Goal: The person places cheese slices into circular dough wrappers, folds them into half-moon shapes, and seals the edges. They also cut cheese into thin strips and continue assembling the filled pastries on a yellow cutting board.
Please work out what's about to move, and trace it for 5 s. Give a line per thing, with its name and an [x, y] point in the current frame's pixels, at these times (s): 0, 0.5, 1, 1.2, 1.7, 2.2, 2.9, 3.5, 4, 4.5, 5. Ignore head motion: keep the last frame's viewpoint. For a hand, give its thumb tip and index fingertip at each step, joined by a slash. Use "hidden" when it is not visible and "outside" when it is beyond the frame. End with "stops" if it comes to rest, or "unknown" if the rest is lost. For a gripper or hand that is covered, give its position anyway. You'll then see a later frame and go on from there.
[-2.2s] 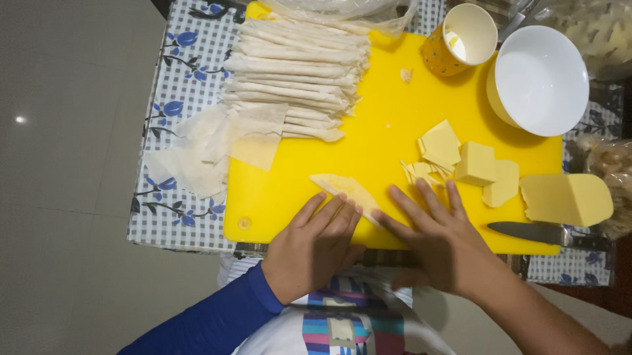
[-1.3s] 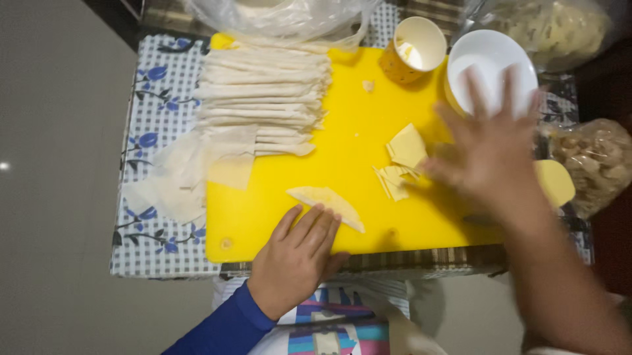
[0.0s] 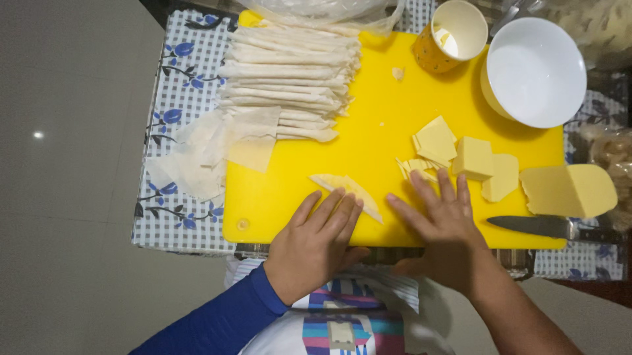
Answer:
thin dough wrapper rolled around cheese: [347, 194] [349, 191] [347, 184] [348, 182] [355, 175] [359, 162] [363, 162] [288, 28] hidden hidden hidden
left hand: [363, 253]/[357, 202] [371, 250]/[358, 188] [380, 255]/[362, 174] [385, 255]/[365, 169] [395, 241]/[375, 155] [403, 213]/[385, 129] [349, 165]/[355, 152] [263, 69]/[268, 55] [277, 72]/[269, 26] [323, 105]/[309, 22] outside
right hand: [399, 270]/[391, 198] [403, 248]/[405, 192] [407, 243]/[403, 189] [408, 241]/[403, 190] [411, 239]/[406, 192] [423, 236]/[409, 194] [429, 226]/[416, 194] [424, 216]/[417, 194] [424, 213]/[416, 192] [424, 213]/[417, 191] [432, 216]/[421, 196]

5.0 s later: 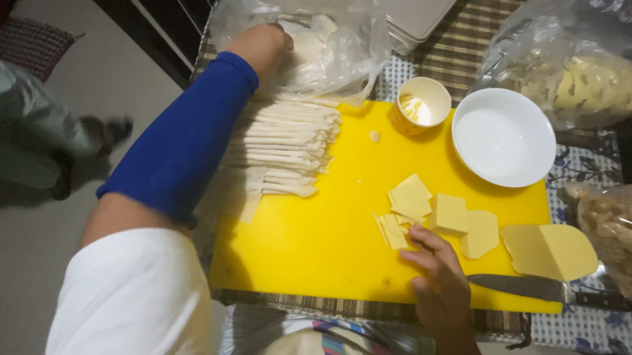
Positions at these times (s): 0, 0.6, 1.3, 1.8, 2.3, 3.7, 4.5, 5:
fan-shaped thin dough wrapper: [304, 41] [312, 43] [322, 46] [335, 59] [359, 81] [337, 262] [325, 251] [325, 251]
thin cheese strip: hidden hidden hidden hidden hidden hidden [376, 271] [350, 264]
thin cheese strip: hidden hidden hidden hidden hidden hidden [386, 267] [419, 252]
left hand: [275, 54]/[289, 47] [284, 56]/[280, 54] [297, 58]/[296, 57] unknown
right hand: [414, 277]/[405, 255] [421, 278]/[411, 257] [422, 276]/[410, 255] [428, 272]/[413, 256] [442, 272]/[435, 261] [432, 213]/[438, 196] [394, 275]/[396, 252] [430, 259]/[439, 237]

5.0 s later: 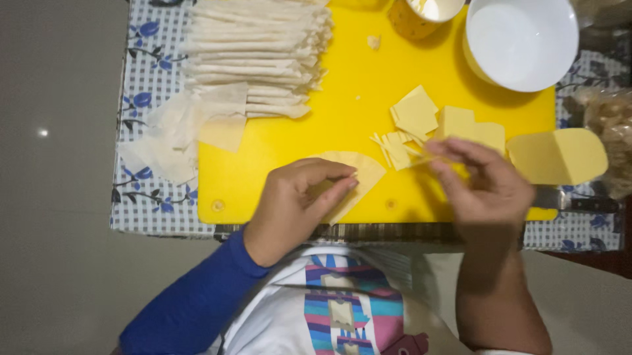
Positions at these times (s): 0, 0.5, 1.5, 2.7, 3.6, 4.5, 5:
fan-shaped thin dough wrapper: [346, 177] [333, 181] [328, 180] stops
thin cheese strip: [353, 177] [339, 211] hidden hidden hidden hidden hidden
left hand: [349, 192]/[348, 179] [326, 237]/[330, 200] [318, 231]/[323, 215] [323, 225]/[318, 215] [320, 232]/[325, 214] [325, 226]/[320, 217] [325, 226]/[321, 214]
right hand: [435, 167]/[446, 142] [378, 212]/[385, 190] [336, 227]/[336, 209] [339, 222]/[343, 216] [340, 227]/[341, 214] [334, 224]/[337, 209] [335, 223]/[337, 211]

